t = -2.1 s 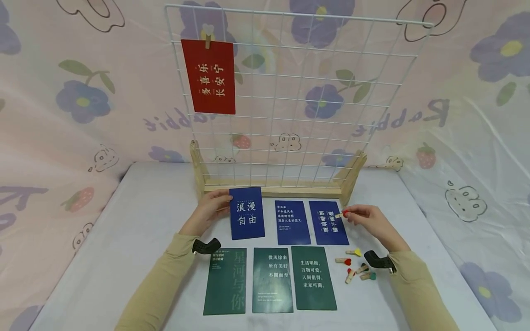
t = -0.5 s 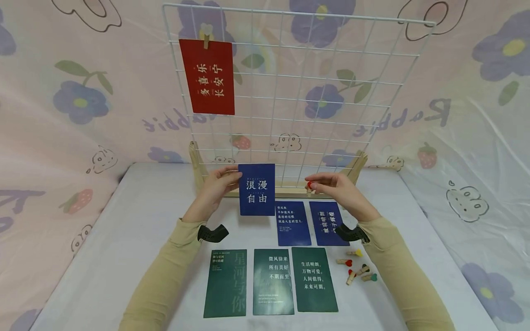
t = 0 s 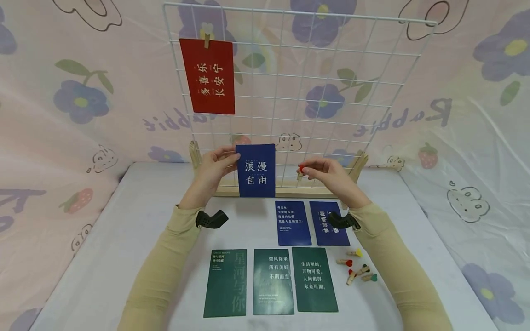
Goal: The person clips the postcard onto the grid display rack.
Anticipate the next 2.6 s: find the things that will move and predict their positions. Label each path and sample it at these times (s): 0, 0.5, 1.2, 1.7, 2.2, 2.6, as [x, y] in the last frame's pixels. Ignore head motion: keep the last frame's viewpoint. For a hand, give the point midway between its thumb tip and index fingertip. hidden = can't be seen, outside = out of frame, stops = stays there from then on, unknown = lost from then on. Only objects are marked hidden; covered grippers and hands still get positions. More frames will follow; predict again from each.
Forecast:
blue postcard with four large characters: [256, 171] [262, 150] [266, 130] [261, 110] [261, 97] [261, 89]
wooden clip with red heart: [300, 175] [299, 151] [292, 120] [288, 96] [284, 78] [281, 65]
left hand: [240, 152] [245, 131] [247, 107] [242, 87] [242, 74] [241, 62]
right hand: [304, 168] [303, 146] [297, 112] [294, 87] [290, 69] [288, 55]

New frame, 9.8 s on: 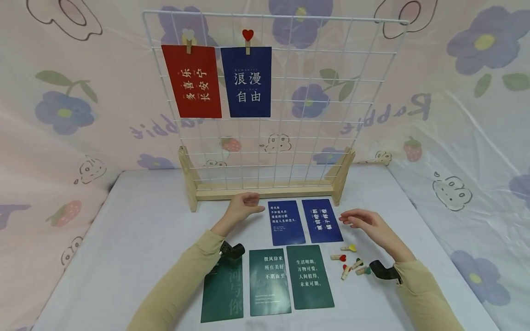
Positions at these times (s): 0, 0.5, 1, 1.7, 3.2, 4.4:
blue postcard with lines of small text: [287, 222] [287, 222] [287, 222] [286, 222] [284, 220] [271, 212]
left hand: [264, 203] [268, 203] [271, 204] [272, 205] [270, 201] [255, 196]
right hand: [348, 217] [352, 226] [352, 229] [351, 232] [352, 235] [352, 247]

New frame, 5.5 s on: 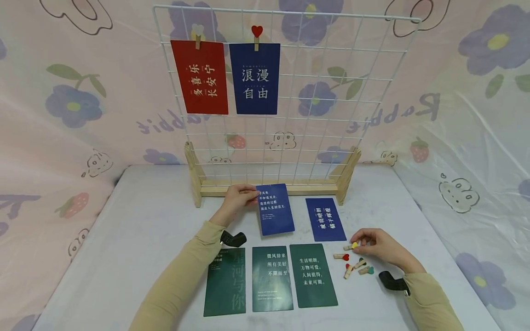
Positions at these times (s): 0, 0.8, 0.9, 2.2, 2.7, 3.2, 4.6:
wooden clip with yellow heart: [351, 246] [351, 246] [351, 246] [350, 236] [345, 228] [336, 222] [321, 206]
right hand: [356, 248] [357, 248] [357, 248] [356, 237] [350, 227] [340, 221] [324, 203]

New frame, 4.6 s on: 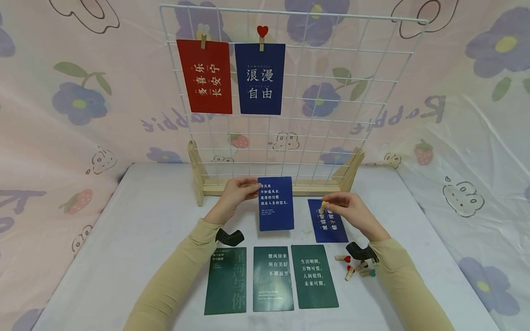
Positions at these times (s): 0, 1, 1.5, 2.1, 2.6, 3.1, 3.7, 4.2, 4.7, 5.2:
blue postcard with lines of small text: [276, 203] [284, 191] [293, 172] [296, 152] [301, 136] [304, 114] [306, 100] [308, 91] [311, 86] [313, 82]
wooden clip with yellow heart: [324, 207] [319, 192] [318, 175] [315, 157] [319, 138] [324, 117] [328, 100] [331, 74] [332, 50] [332, 44]
left hand: [261, 184] [270, 172] [278, 154] [280, 132] [285, 112] [287, 89] [289, 74] [291, 63] [296, 59] [298, 53]
right hand: [326, 204] [323, 188] [322, 172] [319, 153] [324, 133] [331, 112] [336, 94] [340, 66] [343, 43] [342, 34]

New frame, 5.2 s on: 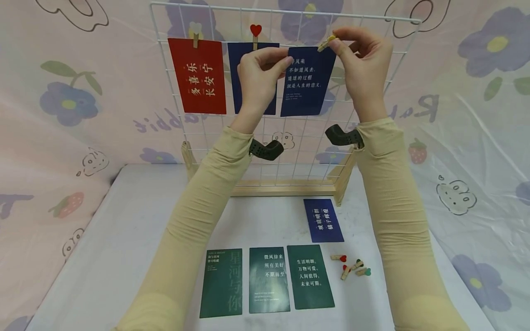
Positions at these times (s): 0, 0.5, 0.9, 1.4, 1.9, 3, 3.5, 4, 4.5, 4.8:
wooden clip with yellow heart: [326, 43] [322, 42] [317, 41] [312, 44] stops
left hand: [291, 52] [291, 52] [290, 51] [290, 51] [289, 52] [285, 57] [277, 75] [276, 114] [278, 155] [281, 171]
right hand: [336, 33] [331, 31] [325, 30] [319, 31] [318, 31] [330, 62] [328, 78] [326, 105] [330, 140] [332, 160]

